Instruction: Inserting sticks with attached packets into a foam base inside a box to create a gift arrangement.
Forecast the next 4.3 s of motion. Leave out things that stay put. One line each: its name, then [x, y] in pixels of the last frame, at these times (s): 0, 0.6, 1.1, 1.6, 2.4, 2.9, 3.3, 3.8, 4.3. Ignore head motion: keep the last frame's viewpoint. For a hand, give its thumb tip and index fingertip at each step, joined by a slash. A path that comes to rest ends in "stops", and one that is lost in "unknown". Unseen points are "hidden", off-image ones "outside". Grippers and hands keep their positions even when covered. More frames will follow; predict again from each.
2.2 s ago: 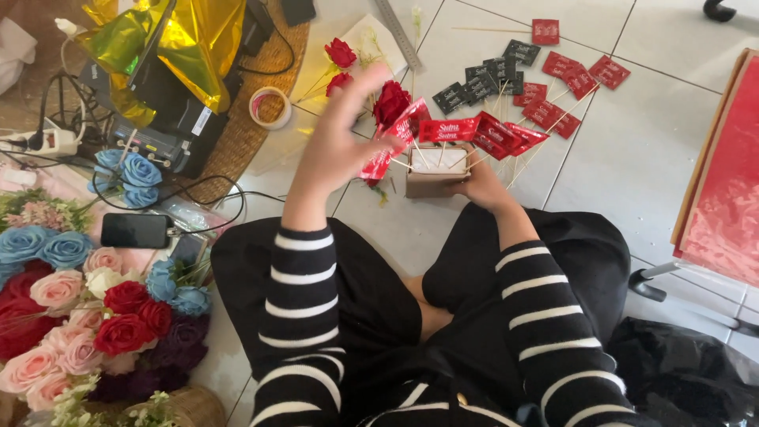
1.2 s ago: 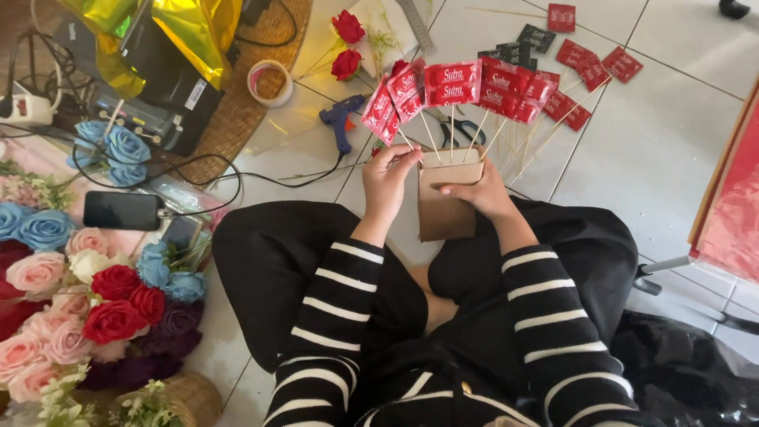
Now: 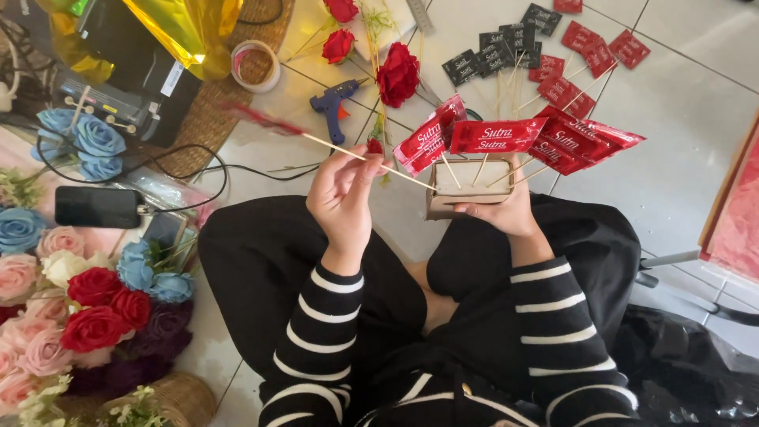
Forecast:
cardboard box with foam base and packet sticks: [470, 187] [468, 188] [466, 188] [461, 192] [461, 191] [454, 195] [449, 199] stops
wooden stick with red Sutra packets: [275, 125] [287, 118] [311, 118] [323, 71] [362, 116] [368, 105] [367, 113] [370, 126] [367, 120]
left hand: [373, 162]/[362, 144] [384, 165]/[373, 150] [394, 167]/[384, 151] [390, 151]/[386, 140] [426, 172]/[422, 167] [418, 158]/[418, 149] [417, 161]/[414, 158] [421, 169]/[419, 165] [417, 164]/[414, 161]
right hand: [450, 211]/[484, 155] [448, 210]/[482, 158] [444, 208]/[477, 158] [439, 212]/[470, 161] [446, 207]/[477, 158] [437, 201]/[466, 160] [429, 203]/[456, 167] [431, 202]/[457, 170] [429, 206]/[453, 166]

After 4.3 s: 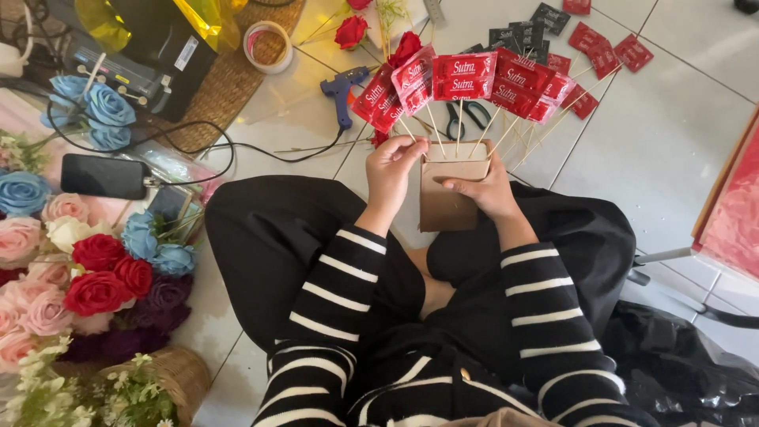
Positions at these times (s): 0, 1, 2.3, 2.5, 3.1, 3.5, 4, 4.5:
wooden stick with red Sutra packets: [381, 100] [346, 81] [365, 103] [376, 111] [371, 112] [358, 115] [360, 106] [360, 109]
left hand: [427, 145]/[425, 143] [394, 126]/[391, 118] [410, 144]/[409, 138] [415, 148]/[414, 142] [419, 151]/[417, 149] [403, 146]/[403, 151] [403, 143]/[367, 120] [401, 144]/[377, 122]

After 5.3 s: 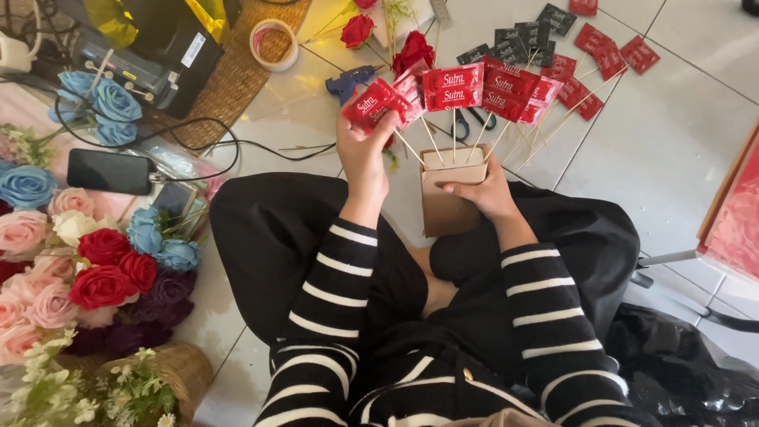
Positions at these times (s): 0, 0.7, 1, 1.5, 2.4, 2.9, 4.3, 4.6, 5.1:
wooden stick with red Sutra packets: [378, 108] [349, 123] [352, 118] [382, 98] [367, 76] [360, 60] [380, 116] [387, 120] [361, 135]
left hand: [397, 110]/[363, 93] [363, 115]/[348, 114] [370, 109]/[360, 108] [416, 138]/[410, 126] [396, 119]/[394, 110] [389, 107]/[391, 97] [413, 149]/[410, 144] [415, 143]/[395, 122] [376, 126]/[363, 130]

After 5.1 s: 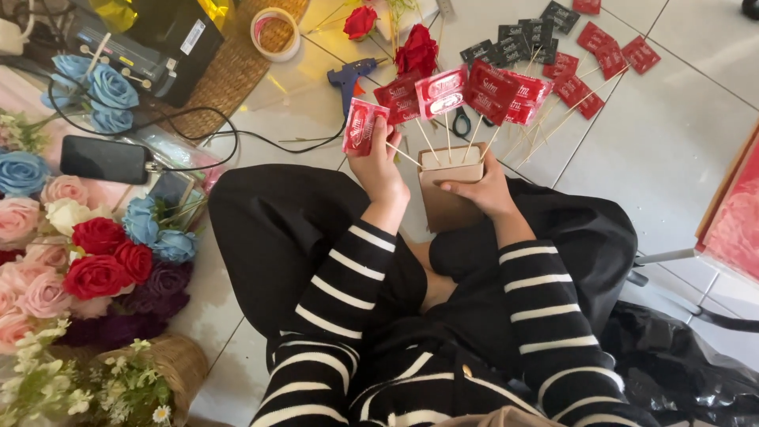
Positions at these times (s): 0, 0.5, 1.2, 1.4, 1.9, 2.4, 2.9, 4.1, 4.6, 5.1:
cardboard box with foam base and packet sticks: [452, 186] [448, 188] [456, 183] [458, 184] [455, 181] [458, 183] [458, 185] [448, 186] [430, 181] [423, 174]
wooden stick with red Sutra packets: [365, 128] [361, 129] [381, 106] [385, 110] [380, 98] [339, 49] [328, 43] [66, 130] [76, 68] [213, 39]
left hand: [381, 118]/[367, 122] [376, 120]/[357, 118] [399, 121]/[399, 113] [414, 126]/[407, 112] [419, 135]/[416, 128] [408, 127]/[405, 119] [395, 126]/[398, 115] [146, 159]/[152, 165] [139, 111]/[138, 107] [269, 108]/[283, 105]
right hand: [439, 190]/[462, 158] [433, 194]/[455, 159] [442, 185]/[467, 153] [441, 185]/[468, 153] [441, 187]/[468, 151] [443, 192]/[470, 153] [441, 197]/[469, 152] [446, 179]/[467, 150] [433, 179]/[460, 141] [427, 178]/[447, 141]

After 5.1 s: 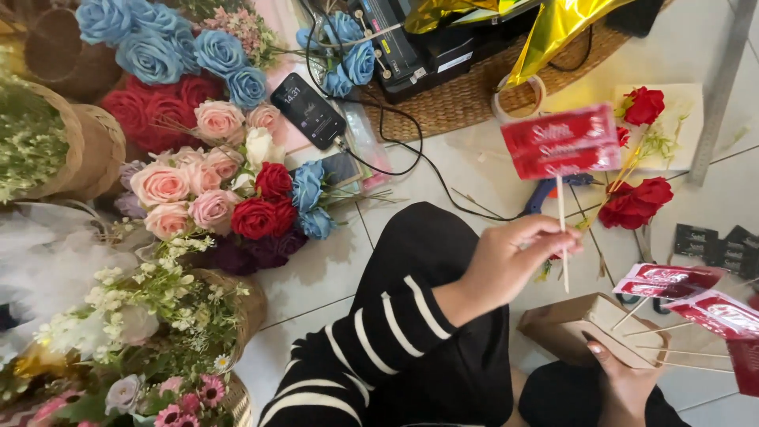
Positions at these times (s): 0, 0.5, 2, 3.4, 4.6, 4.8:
cardboard box with foam base and packet sticks: [591, 331] [581, 323] [592, 379] [596, 376] [595, 345] [594, 328]
wooden stick with red Sutra packets: [560, 145] [549, 126] [612, 191] [639, 214] [656, 184] [626, 158]
left hand: [568, 243]/[574, 242] [562, 221]/[567, 217] [600, 294]/[617, 278] [609, 323]/[621, 302] [599, 298]/[612, 277] [585, 270]/[593, 243]
right hand: [595, 341]/[641, 323] [583, 339]/[625, 309] [574, 384]/[617, 348] [578, 379]/[620, 349] [593, 361]/[652, 334] [589, 343]/[642, 313]

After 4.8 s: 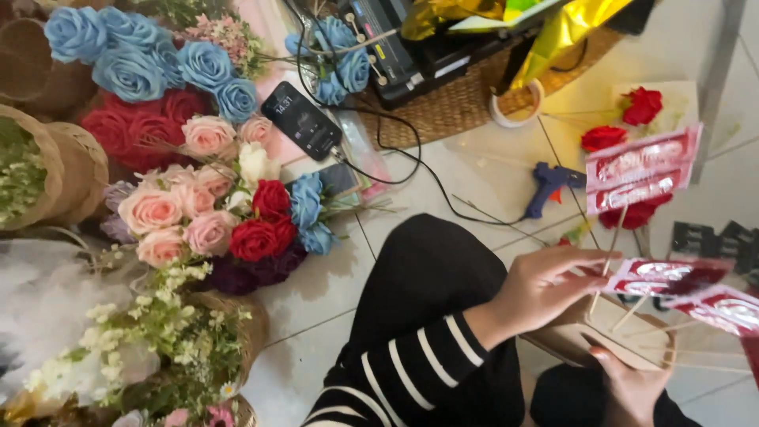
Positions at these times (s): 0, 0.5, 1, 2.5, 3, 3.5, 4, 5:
cardboard box with foam base and packet sticks: [602, 332] [592, 315] [600, 363] [602, 323] [581, 339] [586, 356] stops
wooden stick with red Sutra packets: [640, 172] [624, 157] [679, 210] [631, 150] [642, 176] [642, 195] [655, 197] [644, 203]
left hand: [601, 285]/[609, 258] [578, 255]/[586, 225] [615, 333]/[635, 292] [585, 258]/[590, 241] [609, 316]/[619, 296] [609, 325]/[628, 309] [611, 330]/[626, 320] [612, 334]/[615, 320]
right hand: [599, 348]/[648, 315] [585, 327]/[629, 295] [603, 369]/[644, 340] [595, 323]/[634, 301] [566, 335]/[614, 316] [574, 353]/[612, 328] [575, 358]/[612, 335] [577, 359]/[615, 336]

